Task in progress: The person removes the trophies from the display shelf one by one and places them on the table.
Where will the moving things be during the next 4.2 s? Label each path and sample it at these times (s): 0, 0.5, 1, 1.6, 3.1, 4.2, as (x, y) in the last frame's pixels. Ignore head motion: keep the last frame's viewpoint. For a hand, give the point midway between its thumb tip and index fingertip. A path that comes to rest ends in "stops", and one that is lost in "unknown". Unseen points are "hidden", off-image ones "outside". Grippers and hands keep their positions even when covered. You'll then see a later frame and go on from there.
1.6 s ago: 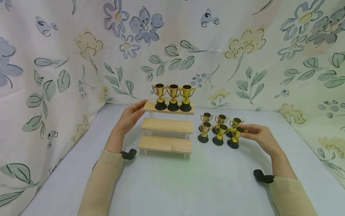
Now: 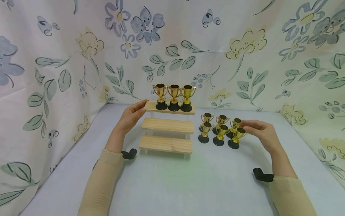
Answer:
small yellow-gold trophy: (187, 98) (187, 98) (187, 98) (187, 98) (188, 98) (203, 101)
right hand: (244, 126) (242, 112) (221, 94) (196, 87) (190, 87) (207, 91)

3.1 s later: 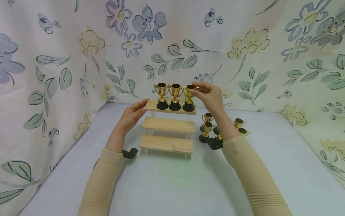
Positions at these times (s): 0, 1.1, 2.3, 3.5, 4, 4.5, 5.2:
small yellow-gold trophy: (189, 98) (204, 101) (213, 128) (209, 139) (207, 142) stops
right hand: (191, 86) (209, 90) (219, 120) (212, 131) (211, 135) (210, 137) (209, 140)

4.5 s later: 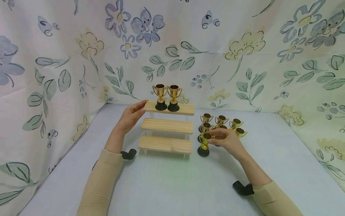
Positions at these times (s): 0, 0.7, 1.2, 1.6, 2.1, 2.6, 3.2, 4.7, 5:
small rose-gold trophy: (174, 98) (174, 98) (174, 98) (174, 98) (174, 98) (174, 98) (174, 98) (177, 98) (181, 97)
right hand: (208, 138) (208, 140) (209, 137) (210, 134) (215, 120) (209, 102) (190, 85) (176, 86) (182, 86)

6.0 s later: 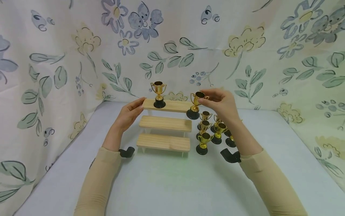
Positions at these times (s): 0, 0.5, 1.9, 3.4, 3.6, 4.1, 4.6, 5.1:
small rose-gold trophy: (196, 105) (207, 112) (226, 131) (221, 145) stops
right hand: (199, 95) (211, 103) (232, 124) (224, 139) (224, 139) (225, 139) (226, 137) (229, 132)

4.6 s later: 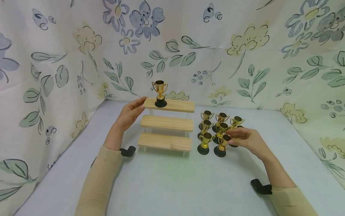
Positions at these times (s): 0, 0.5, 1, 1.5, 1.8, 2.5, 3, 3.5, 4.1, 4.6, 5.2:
small rose-gold trophy: (160, 94) (160, 94) (160, 94) (160, 94) (160, 94) (160, 94) (160, 94) (161, 94) (163, 95) (174, 97) (197, 103)
right hand: (228, 137) (231, 132) (230, 119) (213, 96) (199, 87) (170, 83) (165, 83) (165, 84) (168, 84) (181, 85) (207, 93)

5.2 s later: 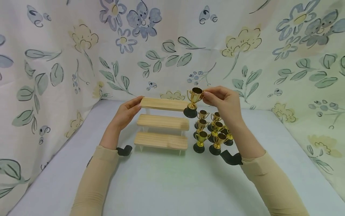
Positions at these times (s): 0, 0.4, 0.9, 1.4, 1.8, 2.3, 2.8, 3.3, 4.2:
small rose-gold trophy: (194, 103) (213, 111) (234, 119) (243, 127) (244, 130) (240, 135) (237, 141) (235, 144) (236, 145)
right hand: (203, 92) (225, 103) (246, 112) (257, 121) (258, 124) (252, 129) (248, 135) (246, 139) (246, 142)

